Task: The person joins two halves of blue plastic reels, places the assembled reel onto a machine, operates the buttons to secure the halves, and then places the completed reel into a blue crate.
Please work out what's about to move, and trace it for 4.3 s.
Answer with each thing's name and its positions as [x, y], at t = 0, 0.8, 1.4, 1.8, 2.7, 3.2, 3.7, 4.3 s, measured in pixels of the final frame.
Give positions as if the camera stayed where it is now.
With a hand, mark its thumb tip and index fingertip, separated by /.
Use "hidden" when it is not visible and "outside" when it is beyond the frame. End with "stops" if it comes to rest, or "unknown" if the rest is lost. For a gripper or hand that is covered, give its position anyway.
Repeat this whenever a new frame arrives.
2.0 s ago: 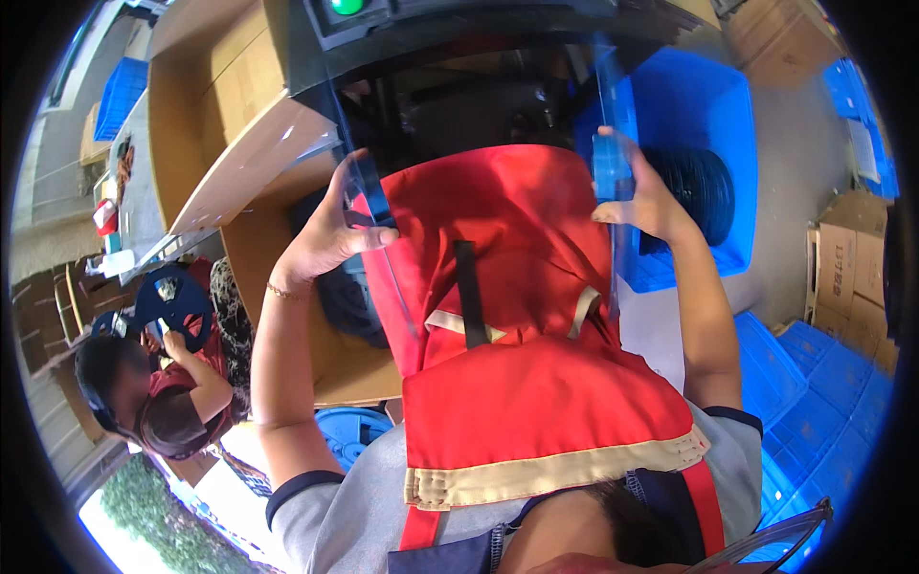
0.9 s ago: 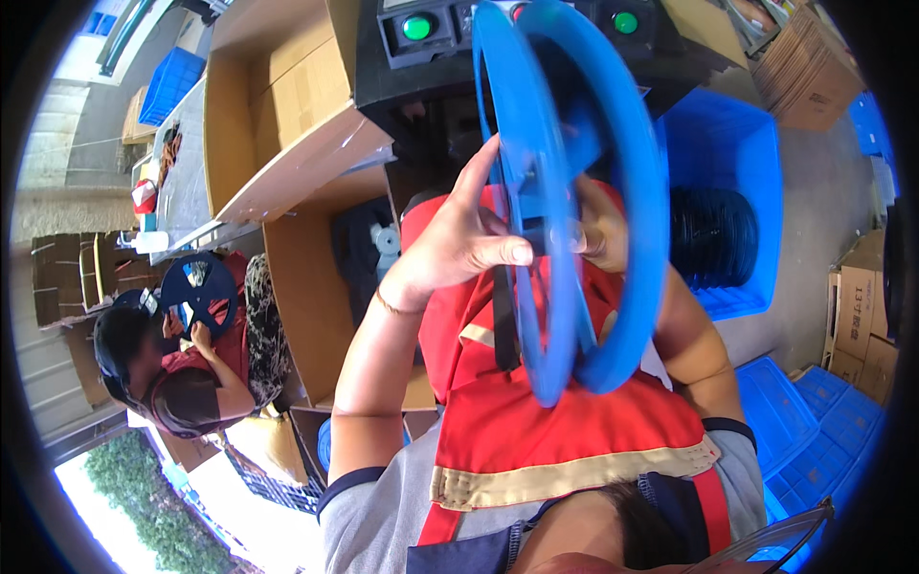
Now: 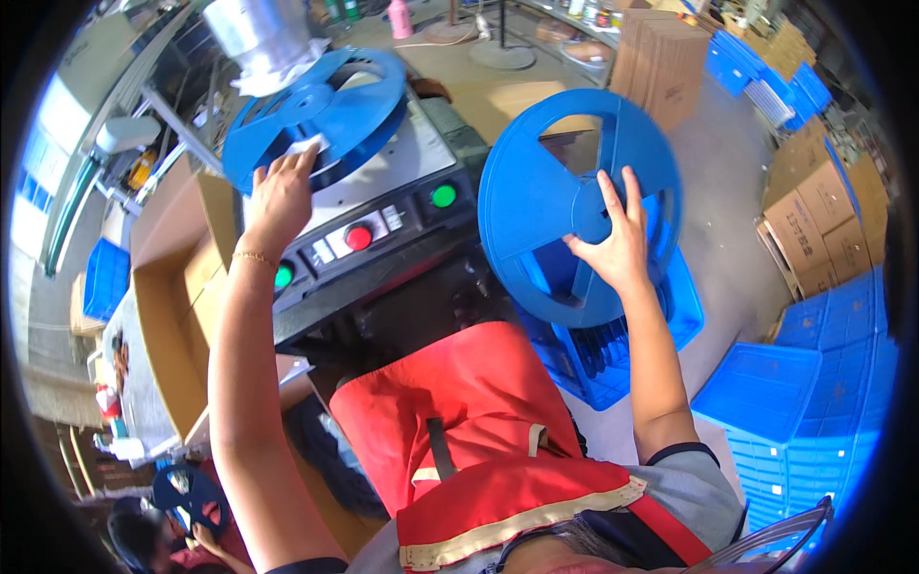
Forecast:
blue plastic reel: [312, 112] [373, 475] [374, 407] [378, 387] [567, 346] [660, 407] [540, 363] hidden
blue plastic reel half: [577, 212] [441, 179] [319, 131] [333, 132] stops
blue plastic reel half: [583, 205] [446, 167] [310, 115] [328, 113] stops
left hand: [298, 185]/[313, 150] [314, 472]/[304, 459] [324, 367]/[322, 322] [299, 324]/[301, 289] [545, 253]/[549, 250] [572, 334]/[561, 333] [576, 243]/[570, 254] [398, 463]/[395, 459]
right hand: [576, 236]/[604, 171] [448, 190]/[439, 116] [318, 139]/[301, 90] [450, 230]/[458, 194] [668, 384]/[670, 373] [710, 435]/[716, 428] [586, 376]/[595, 367] [563, 344]/[562, 336]

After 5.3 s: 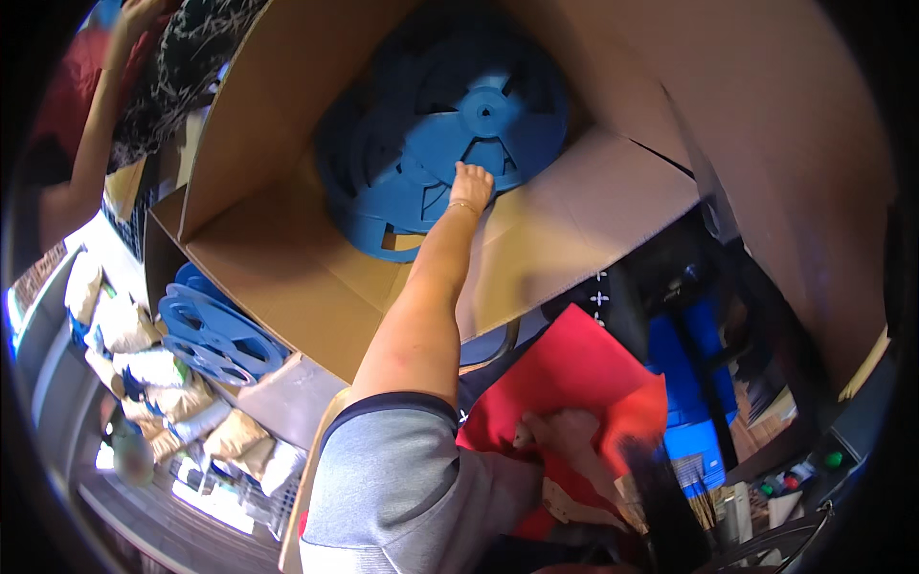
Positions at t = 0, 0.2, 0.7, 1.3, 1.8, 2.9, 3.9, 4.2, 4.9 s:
blue plastic reel half: [485, 112] [440, 156] [430, 175] [534, 418] [520, 375] [592, 366] [634, 552] [625, 556] [622, 560]
blue plastic reel half: hidden [441, 161] [435, 185] [529, 430] [565, 477] [598, 440] [649, 546] [642, 546] [637, 538]
left hand: [483, 196]/[484, 183] [473, 228]/[464, 213] [474, 254]/[464, 239] [430, 445]/[458, 454] [448, 372]/[434, 318] [543, 381]/[614, 378] outside/[683, 533] outside/[675, 537] outside/[672, 540]
right hand: [523, 423]/[525, 418] [528, 435]/[528, 430] [526, 406]/[533, 401] [591, 473]/[584, 466] [595, 516]/[595, 520] [584, 467]/[610, 426] outside/[688, 518] outside/[682, 522] [602, 566]/[682, 520]

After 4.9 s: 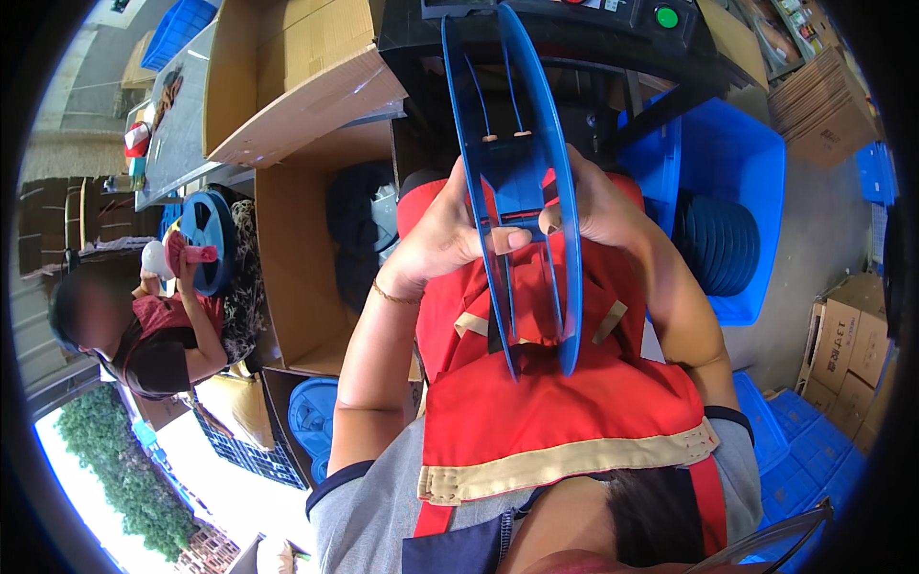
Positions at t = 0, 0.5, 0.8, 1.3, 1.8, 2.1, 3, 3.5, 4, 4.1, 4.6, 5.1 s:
blue plastic reel half: outside outside outside [441, 141] [471, 145] [476, 136] [577, 242] [745, 287] [741, 326] [718, 310] [660, 243] [656, 228]
blue plastic reel half: outside outside outside [441, 185] [469, 171] [482, 150] [569, 272] [736, 291] [727, 323] [707, 309] [650, 241] [646, 226]
blue plastic reel half: [478, 194] [659, 174] [776, 178] outside outside outside stops
blue plastic reel half: [549, 189] [693, 175] [807, 183] outside outside stops
left hand: [530, 241]/[499, 140] [594, 147]/[567, 68] outside [346, 152]/[344, 121] [441, 115]/[461, 70] [463, 48]/[473, 7] [578, 218]/[571, 208] [778, 203]/[768, 191] [660, 245]/[652, 243] [680, 243]/[666, 246] [711, 229]/[681, 229] [645, 230]/[648, 226]
right hand: [530, 229]/[527, 135] [662, 200]/[616, 164] [774, 199]/[765, 174] outside outside outside [611, 287]/[620, 196] [757, 359]/[767, 346] [740, 393]/[745, 390] [726, 382]/[736, 376] [654, 279]/[673, 271] [653, 242]/[670, 234]

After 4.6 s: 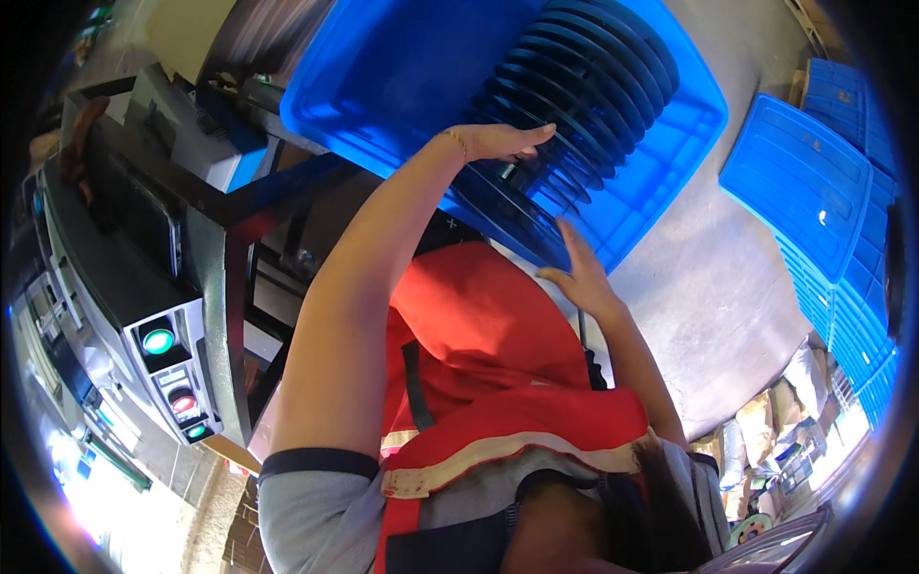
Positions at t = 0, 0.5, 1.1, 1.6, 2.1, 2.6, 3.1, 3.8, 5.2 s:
blue plastic reel half: [517, 208] [504, 175] [504, 175] [504, 175] [504, 175] [504, 175] [504, 175] [504, 175] hidden
blue plastic reel half: [505, 221] [493, 187] [493, 187] [493, 187] [493, 187] [493, 187] [493, 187] [493, 187] hidden
left hand: [549, 131]/[527, 145] [463, 298]/[461, 291] [453, 306]/[457, 296] [451, 308]/[455, 296] [391, 360]/[392, 353] [420, 419]/[419, 415] [418, 417]/[419, 414] [418, 416]/[418, 413] [427, 421]/[423, 423]
right hand: [544, 269]/[560, 225] [513, 205]/[521, 169] [542, 179]/[540, 145] [642, 98]/[672, 92] [537, 213]/[539, 193] [548, 203]/[559, 185] [576, 164]/[591, 150] [620, 125]/[629, 111] [643, 43]/[649, 25]

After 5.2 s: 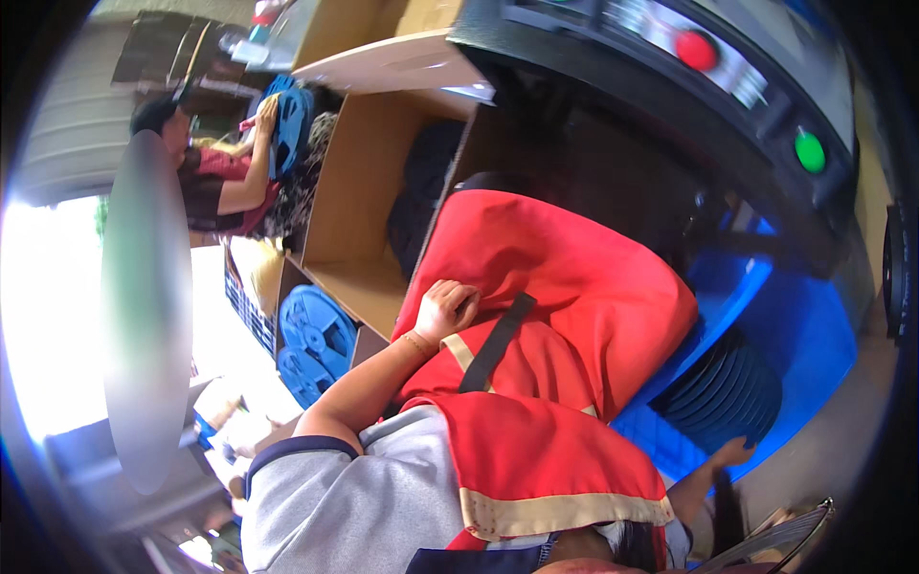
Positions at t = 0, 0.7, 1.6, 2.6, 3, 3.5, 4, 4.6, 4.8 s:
blue plastic reel half: hidden [427, 171] [466, 182] [390, 162] [449, 212] [579, 268] [376, 184] [486, 227] [514, 266]
blue plastic reel half: hidden hidden [474, 186] [402, 159] [451, 218] [569, 293] [635, 290] [485, 247] [558, 313]
left hand: [473, 296]/[472, 293] [434, 234]/[434, 234] [487, 219]/[489, 214] [430, 210]/[422, 195] [427, 282]/[422, 258] [570, 326]/[571, 203] [372, 190]/[405, 177] [472, 274]/[520, 219] [490, 350]/[575, 255]
right hand: [745, 439]/[755, 443] [456, 246]/[460, 245] [453, 281]/[453, 269] [418, 205]/[433, 199] [574, 252]/[535, 268] [673, 429]/[605, 392] [760, 418]/[713, 373] [558, 377]/[603, 367] [537, 371]/[589, 287]

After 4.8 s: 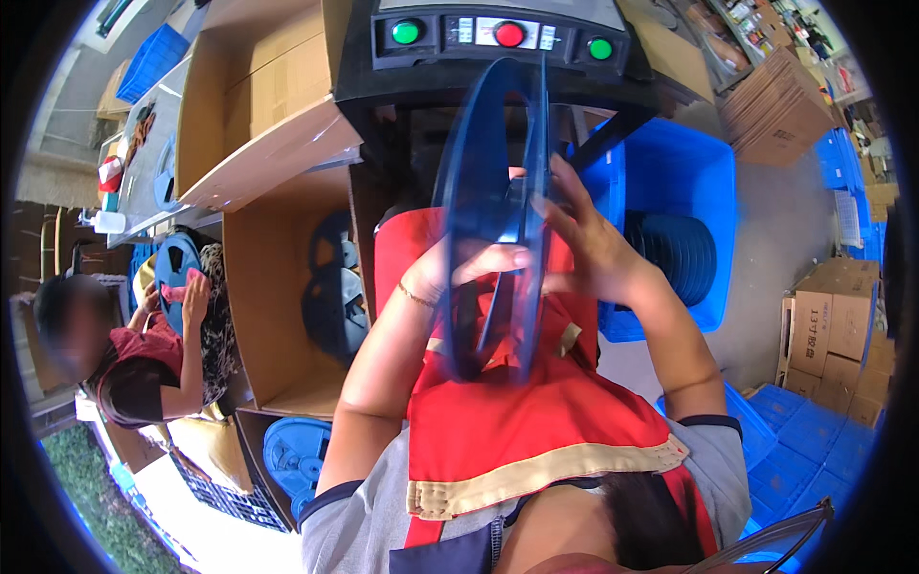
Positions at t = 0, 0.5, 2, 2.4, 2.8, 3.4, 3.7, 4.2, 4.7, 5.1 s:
blue plastic reel half: outside outside outside outside outside outside outside [382, 278] [409, 206] [422, 188]
blue plastic reel half: outside outside outside outside outside outside outside [374, 307] [405, 229] [420, 209]
blue plastic reel half: [481, 222] [583, 239] [513, 206] [556, 201] [690, 103] [772, 186] [773, 194] [645, 27] outside outside
blue plastic reel half: [536, 215] [606, 244] [584, 207] [580, 206] [721, 117] [788, 200] [789, 210] [656, 19] outside outside
left hand: [527, 244]/[520, 178] [590, 304]/[547, 169] [543, 260]/[492, 160] [567, 267]/[504, 144] [474, 177]/[451, 138] outside outside [318, 279]/[316, 263] [383, 167]/[405, 114] [413, 145]/[415, 60]
right hand: [542, 289]/[543, 184] [561, 274]/[591, 189] [525, 247]/[515, 158] [523, 259]/[522, 173] [691, 157]/[754, 113] [782, 196]/[768, 161] [786, 207]/[766, 165] [634, 39]/outside outside outside

